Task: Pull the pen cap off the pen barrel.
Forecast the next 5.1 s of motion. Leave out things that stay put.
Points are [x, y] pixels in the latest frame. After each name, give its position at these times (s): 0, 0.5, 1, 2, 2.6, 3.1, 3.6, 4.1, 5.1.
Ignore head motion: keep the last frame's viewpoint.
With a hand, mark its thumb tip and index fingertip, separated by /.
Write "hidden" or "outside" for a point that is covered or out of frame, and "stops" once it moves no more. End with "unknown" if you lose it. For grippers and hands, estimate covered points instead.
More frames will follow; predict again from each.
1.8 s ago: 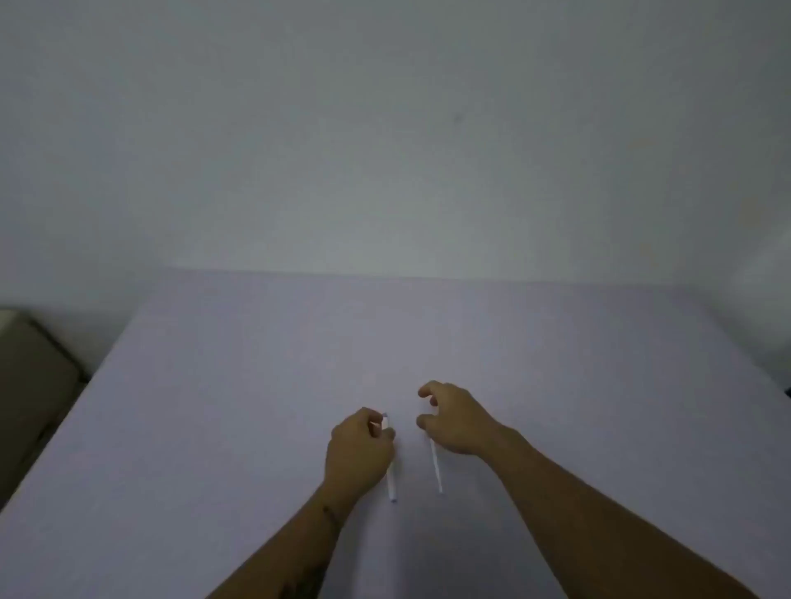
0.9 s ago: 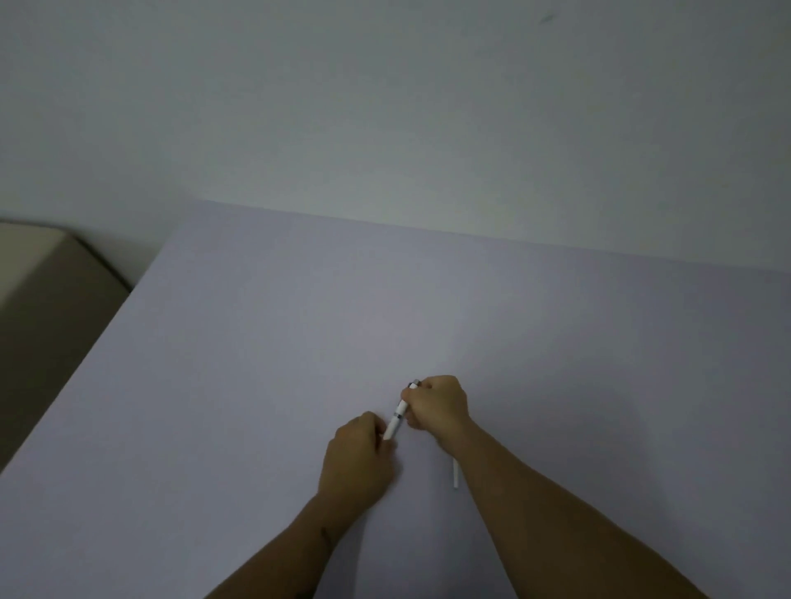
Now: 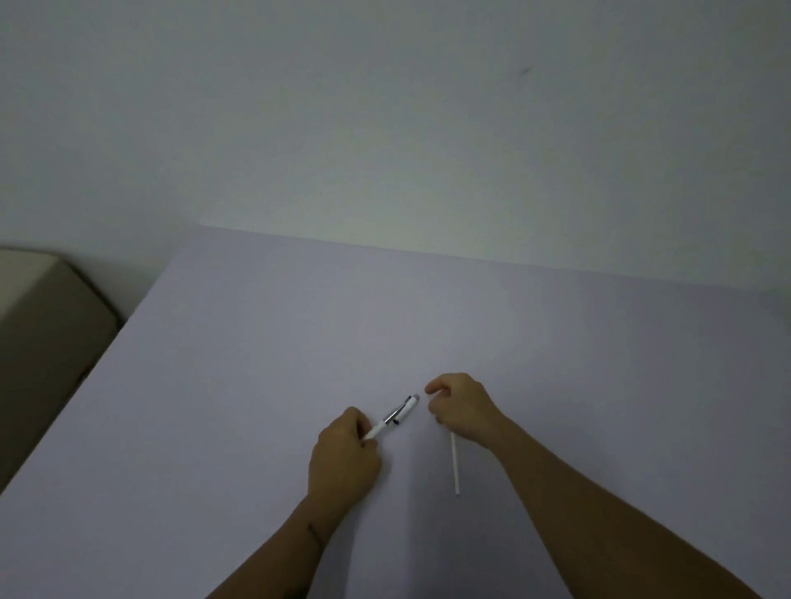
white pen barrel: [374, 431] [383, 427] [391, 420] [389, 421] [393, 422] [390, 418] [390, 423] [389, 426] [385, 432]
metal pen tip section: [392, 415] [403, 414] [412, 395] [407, 394] [411, 390] [408, 387] [408, 393] [407, 399] [404, 406]
left hand: [365, 441]/[368, 440] [380, 429]/[385, 426] [378, 422]/[393, 434] [381, 422]/[396, 433] [389, 422]/[400, 429] [385, 417]/[398, 425] [386, 422]/[395, 427] [385, 426]/[392, 430] [381, 432]/[388, 437]
right hand: [437, 406]/[427, 393] [416, 408]/[418, 426] [413, 404]/[406, 396] [399, 401]/[389, 395] [396, 392]/[395, 398] [394, 387]/[393, 393] [394, 392]/[394, 398] [394, 398]/[391, 407] [395, 408]/[390, 413]

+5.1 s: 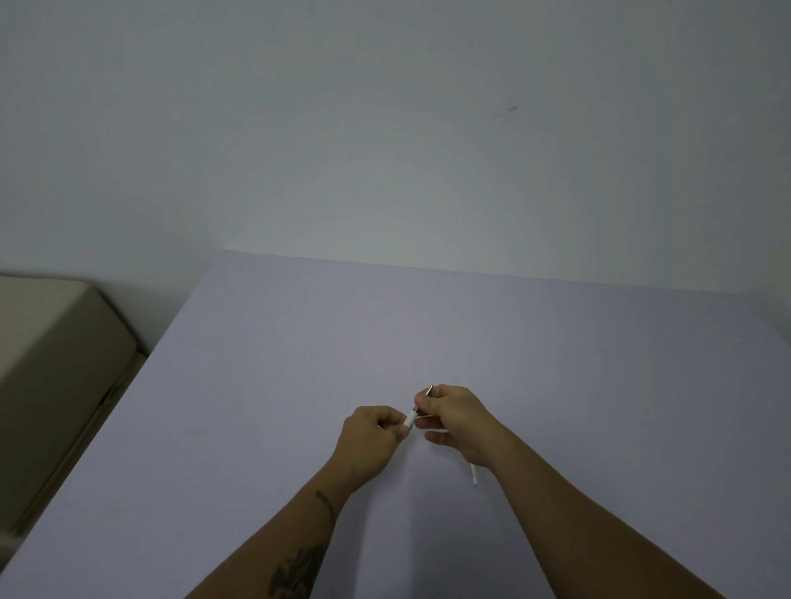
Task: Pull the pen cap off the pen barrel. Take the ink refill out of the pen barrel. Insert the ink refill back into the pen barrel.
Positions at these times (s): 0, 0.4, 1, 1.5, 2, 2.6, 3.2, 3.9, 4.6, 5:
white pen barrel: [409, 420] [404, 423] [398, 431] [431, 428] [430, 430] [429, 437] [414, 430] [419, 420] [401, 426] [393, 436]
metal pen tip section: [424, 398] [443, 370] [440, 409] [434, 417] stops
white ink refill: [473, 472] [473, 472] [473, 472] [473, 472] [473, 472] [477, 446] [452, 388] [438, 390] [415, 405] [408, 417]
dark ink refill: hidden [415, 402] [407, 415] [444, 413] [490, 414] hidden hidden hidden hidden [491, 439]
left hand: [404, 423]/[410, 427] [398, 428]/[403, 431] [392, 439]/[397, 445] [426, 434]/[429, 438] [423, 434]/[429, 438] [424, 443]/[433, 448] [409, 438]/[419, 437] [415, 428]/[427, 426] [397, 435]/[406, 433] [383, 445]/[394, 443]
right hand: [416, 400]/[412, 405] [448, 372]/[435, 365] [440, 413]/[446, 405] [441, 427]/[432, 426] [491, 422]/[492, 433] [475, 436]/[483, 441] [452, 389]/[450, 403] [438, 396]/[434, 402] [448, 419]/[440, 415] [430, 417]/[444, 409]

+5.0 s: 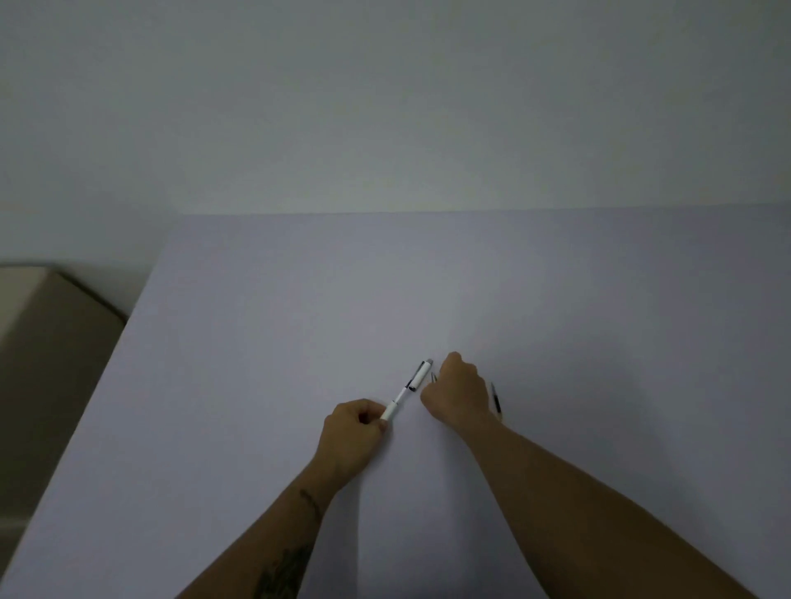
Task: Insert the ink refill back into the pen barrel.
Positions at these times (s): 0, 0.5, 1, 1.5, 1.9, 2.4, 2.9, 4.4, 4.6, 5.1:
white pen barrel: [388, 413] [401, 399] [401, 405] [402, 410] [416, 406] [423, 400] [416, 396] [417, 399] stops
metal pen tip section: [434, 378] [437, 346] [438, 372] [441, 374] [437, 387] [441, 382] [437, 376] [438, 377] stops
white ink refill: [400, 396] [414, 389] [414, 401] [419, 409] hidden hidden hidden hidden hidden hidden
left hand: [379, 423]/[390, 420] [393, 409]/[400, 407] [392, 417]/[400, 414] [393, 419]/[400, 418] [407, 415]/[417, 416] [413, 410]/[422, 410] [409, 404]/[417, 402] [413, 409]/[418, 406] stops
right hand: [429, 386]/[444, 374] [443, 349]/[437, 349] [443, 374]/[435, 373] [452, 373]/[443, 372] [440, 388]/[430, 392] [432, 370]/[431, 389] [422, 368]/[437, 384] [434, 381]/[422, 381] [432, 378]/[427, 388] [432, 388]/[421, 387]

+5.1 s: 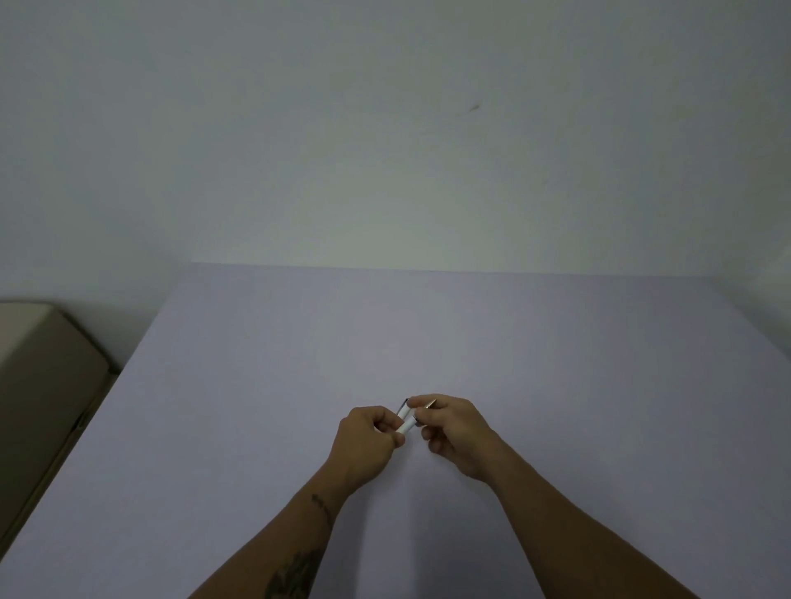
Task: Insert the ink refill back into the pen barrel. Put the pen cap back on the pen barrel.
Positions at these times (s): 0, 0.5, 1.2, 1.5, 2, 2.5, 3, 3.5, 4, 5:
white pen barrel: [405, 426] [406, 423] [403, 421] [406, 420] [407, 425] [396, 424] [369, 423] [367, 433] [378, 429] [444, 467]
white pen cap with clip: [404, 410] [404, 410] [404, 410] [404, 410] [404, 410] [404, 410] [404, 410] [403, 397] [402, 395] [438, 408]
metal pen tip section: [425, 409] [425, 404] [422, 405] [427, 401] [426, 408] [413, 409] [379, 402] [381, 412] [390, 413] hidden
left hand: [402, 433]/[406, 431] [401, 430]/[407, 428] [397, 430]/[402, 427] [401, 428]/[406, 424] [401, 435]/[405, 432] [388, 434]/[394, 431] [361, 434]/[371, 431] [358, 449]/[371, 439] [370, 444]/[379, 435] [383, 464]/[361, 407]
right hand: [416, 413]/[406, 412] [410, 398]/[416, 418] [410, 403]/[404, 410] [412, 396]/[420, 418] [420, 411]/[408, 414] [408, 406]/[408, 418] [405, 401]/[414, 409] [405, 394]/[407, 394] [408, 395]/[405, 393] [436, 419]/[440, 426]

